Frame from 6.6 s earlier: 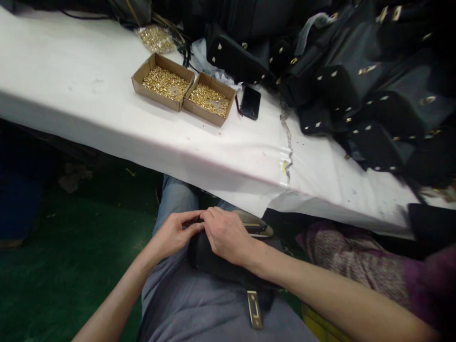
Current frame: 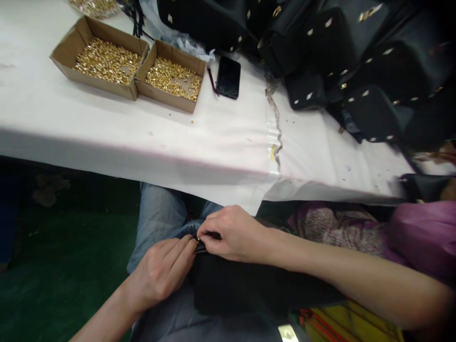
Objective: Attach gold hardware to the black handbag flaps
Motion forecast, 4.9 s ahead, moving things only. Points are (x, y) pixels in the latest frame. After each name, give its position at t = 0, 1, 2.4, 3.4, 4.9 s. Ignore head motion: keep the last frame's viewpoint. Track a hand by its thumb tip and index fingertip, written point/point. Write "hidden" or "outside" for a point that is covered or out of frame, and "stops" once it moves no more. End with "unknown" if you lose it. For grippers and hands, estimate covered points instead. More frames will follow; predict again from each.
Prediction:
black handbag with gold clasp: (249, 280) (245, 281) (244, 280) (239, 276) (239, 276)
left hand: (190, 256)/(198, 245) (189, 255)/(195, 243) (184, 242)/(179, 213) (193, 269)/(193, 236) (194, 270)/(198, 242)
right hand: (206, 238)/(204, 244) (202, 241)/(196, 249) (198, 247)/(190, 239) (193, 239)/(190, 236) (192, 240)/(189, 239)

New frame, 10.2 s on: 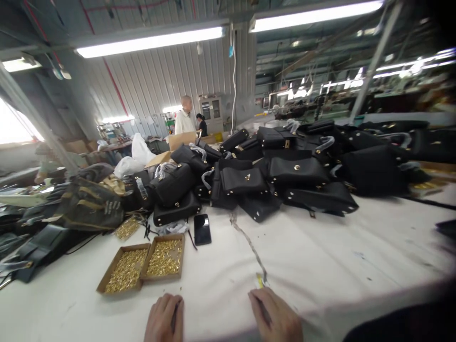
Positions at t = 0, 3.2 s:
right hand: (254, 299)/(253, 296) (248, 324)/(244, 315)

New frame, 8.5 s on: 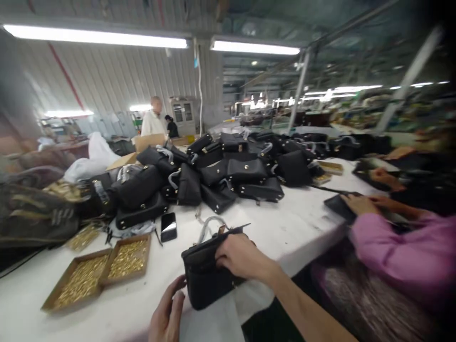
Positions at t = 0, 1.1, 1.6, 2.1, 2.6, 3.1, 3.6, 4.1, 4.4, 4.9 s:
black handbag with gold clasp: (212, 269) outside outside outside outside outside outside outside outside outside
left hand: (180, 290)/(183, 279) outside outside outside outside outside outside outside outside outside
right hand: (218, 265)/(218, 268) outside outside outside outside outside outside outside outside outside

